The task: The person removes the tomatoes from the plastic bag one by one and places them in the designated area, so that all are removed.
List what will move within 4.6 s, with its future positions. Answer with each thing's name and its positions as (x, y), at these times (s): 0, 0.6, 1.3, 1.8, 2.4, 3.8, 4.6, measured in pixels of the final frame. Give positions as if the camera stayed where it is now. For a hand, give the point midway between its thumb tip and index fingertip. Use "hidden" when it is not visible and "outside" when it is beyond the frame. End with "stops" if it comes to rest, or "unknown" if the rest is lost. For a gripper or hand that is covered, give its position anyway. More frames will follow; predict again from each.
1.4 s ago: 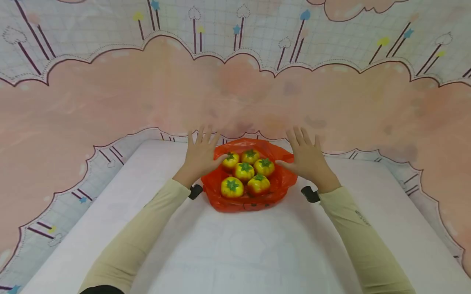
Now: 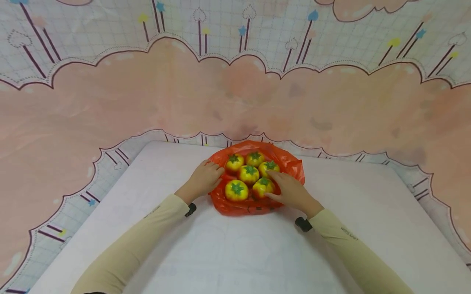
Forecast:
yellow-red tomato: (263, 188) (263, 191) (264, 191) (262, 191) (262, 187) (301, 156) (331, 157)
right hand: (260, 184) (258, 191) (261, 191) (259, 192) (260, 187) (297, 156) (329, 157)

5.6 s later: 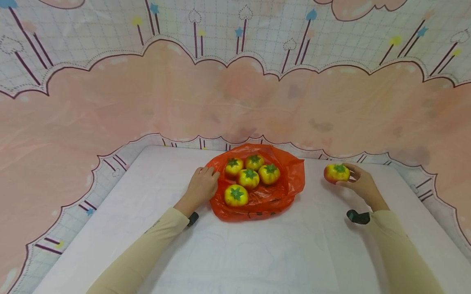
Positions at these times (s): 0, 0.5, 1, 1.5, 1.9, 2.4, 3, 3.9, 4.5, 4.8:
yellow-red tomato: (337, 173) (334, 177) (334, 179) (332, 179) (329, 177) (328, 176) stops

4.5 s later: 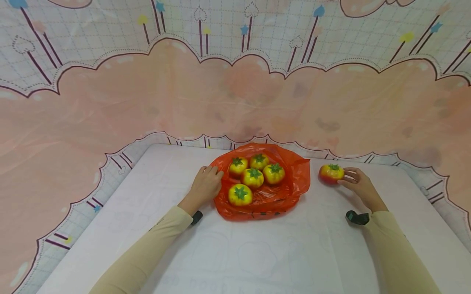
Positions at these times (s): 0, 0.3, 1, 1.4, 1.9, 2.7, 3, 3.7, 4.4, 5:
right hand: (335, 174) (336, 173) (347, 160) (338, 155) (299, 156) (269, 163) (269, 165) (270, 167) (267, 161) (267, 167)

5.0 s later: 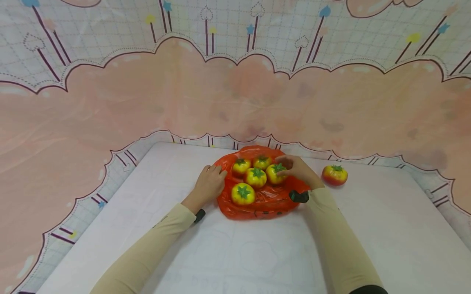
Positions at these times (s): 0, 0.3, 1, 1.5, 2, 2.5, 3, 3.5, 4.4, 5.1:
yellow-red tomato: (277, 173) (276, 173) (277, 174) (277, 173) (278, 169) (279, 166) (280, 163) (284, 158) (296, 156) (325, 159)
right hand: (270, 167) (270, 169) (274, 172) (275, 172) (276, 169) (277, 166) (277, 163) (282, 159) (295, 155) (326, 158)

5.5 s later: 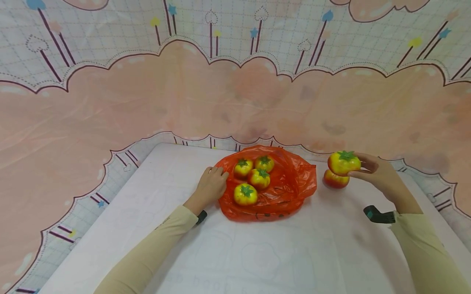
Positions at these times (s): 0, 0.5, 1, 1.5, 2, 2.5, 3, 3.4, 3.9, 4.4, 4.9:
yellow-red tomato: (344, 163) (361, 169) (368, 173) (367, 175) (366, 178) (363, 180) (363, 181) (365, 181) stops
right hand: (344, 162) (362, 167) (369, 172) (367, 173) (365, 177) (362, 180) (363, 181) (365, 182) (364, 182) (366, 179) (376, 175)

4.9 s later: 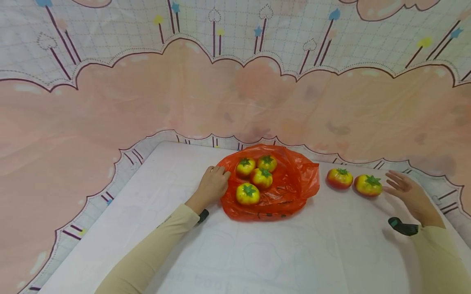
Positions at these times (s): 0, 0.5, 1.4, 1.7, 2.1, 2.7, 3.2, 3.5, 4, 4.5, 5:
right hand: (380, 177) (380, 165) (333, 156) (313, 155) (292, 157) (271, 163) (265, 166) (264, 169) (264, 173) (264, 175) (260, 178)

